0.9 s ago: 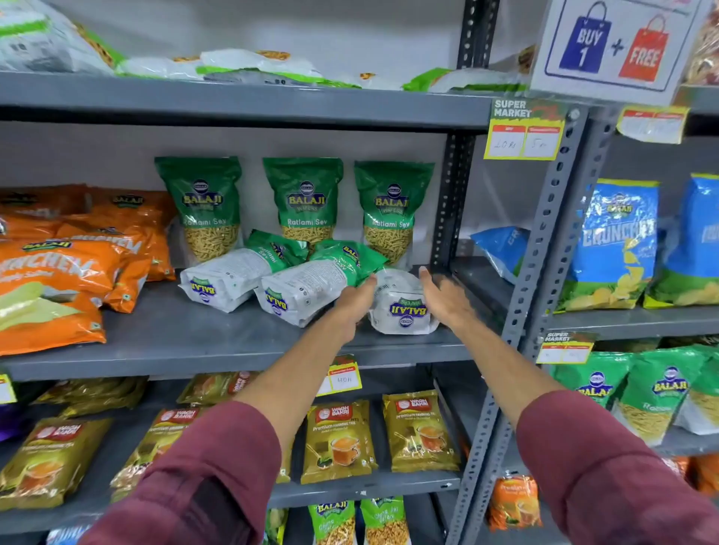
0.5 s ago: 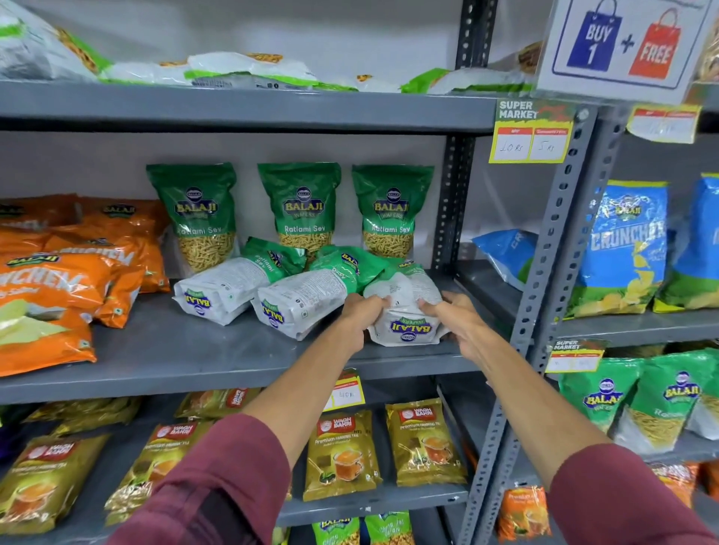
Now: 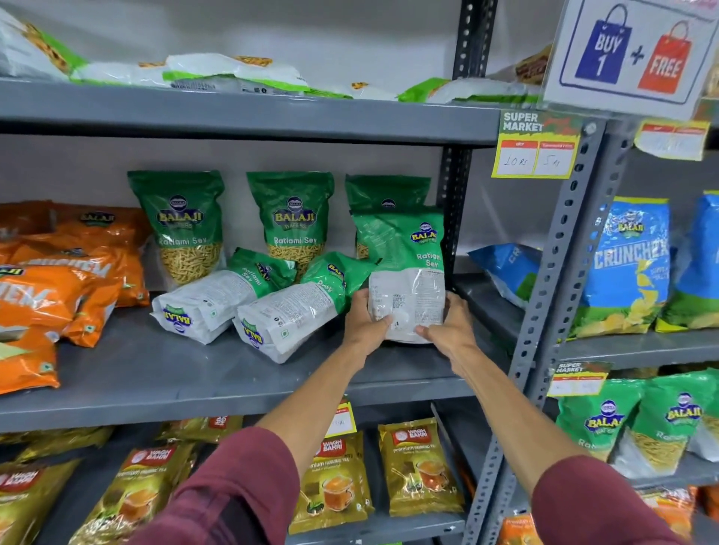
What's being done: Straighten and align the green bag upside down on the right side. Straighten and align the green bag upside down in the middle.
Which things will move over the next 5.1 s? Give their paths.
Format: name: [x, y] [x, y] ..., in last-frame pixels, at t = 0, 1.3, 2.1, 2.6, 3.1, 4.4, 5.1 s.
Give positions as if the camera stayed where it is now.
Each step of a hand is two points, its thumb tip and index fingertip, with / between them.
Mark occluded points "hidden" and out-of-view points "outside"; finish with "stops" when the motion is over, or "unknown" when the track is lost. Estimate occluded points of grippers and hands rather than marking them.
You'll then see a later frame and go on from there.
green Balaji Ratlami Sev bag: [402, 273] [421, 262] [436, 267] stops
green Balaji Ratlami Sev bag: [299, 307] [299, 307] [299, 307] [306, 304] [303, 263] [308, 261] [314, 265]
left hand: [389, 319]/[375, 295] [381, 283]/[388, 294] [339, 253]/[335, 253] [281, 293]/[282, 295] [290, 290]/[280, 271] [270, 276]/[283, 291] [222, 261]/[224, 262]
right hand: [416, 332]/[439, 299] [434, 290]/[441, 278] [374, 281]/[377, 272] [302, 307]/[314, 306] [326, 304]/[335, 272] [325, 301]/[337, 285] [273, 293]/[277, 278]

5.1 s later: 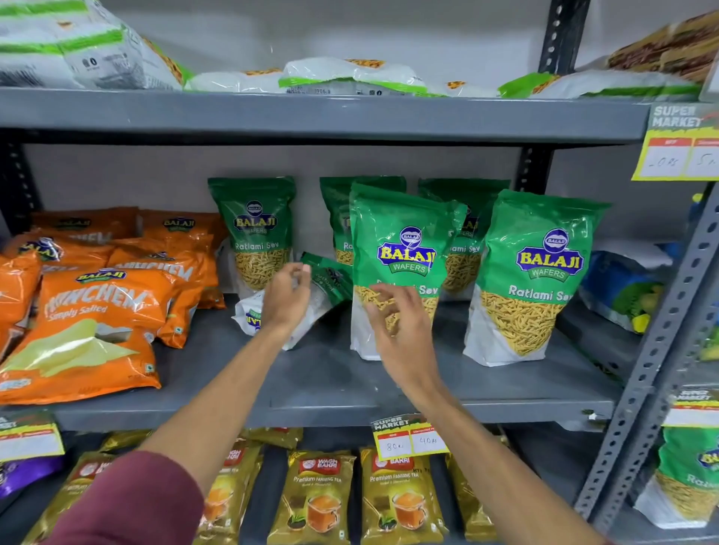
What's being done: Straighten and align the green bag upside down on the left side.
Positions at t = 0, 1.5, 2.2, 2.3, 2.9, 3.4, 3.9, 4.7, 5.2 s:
green Balaji Ratlami Sev bag: [400, 272] [400, 272] [400, 272] [400, 272] [400, 272] [400, 272] [400, 270] [384, 279] [384, 279]
green Balaji Ratlami Sev bag: [306, 299] [264, 270] [260, 263] [259, 264] [246, 276] [231, 284] stops
left hand: [308, 267]/[306, 268] [252, 295]/[235, 288] [220, 285]/[234, 288] [217, 292]/[233, 289] [198, 311]/[216, 306] [169, 316]/[163, 298] [368, 300]/[352, 294] [372, 318]/[349, 294] [488, 329]/[460, 319]
right hand: [370, 302]/[372, 286] [253, 347]/[279, 311] [283, 310]/[293, 298] [281, 310]/[288, 303] [268, 330]/[279, 314] [290, 333]/[306, 315] [429, 294]/[444, 293] [459, 313]/[462, 298] [561, 311]/[551, 311]

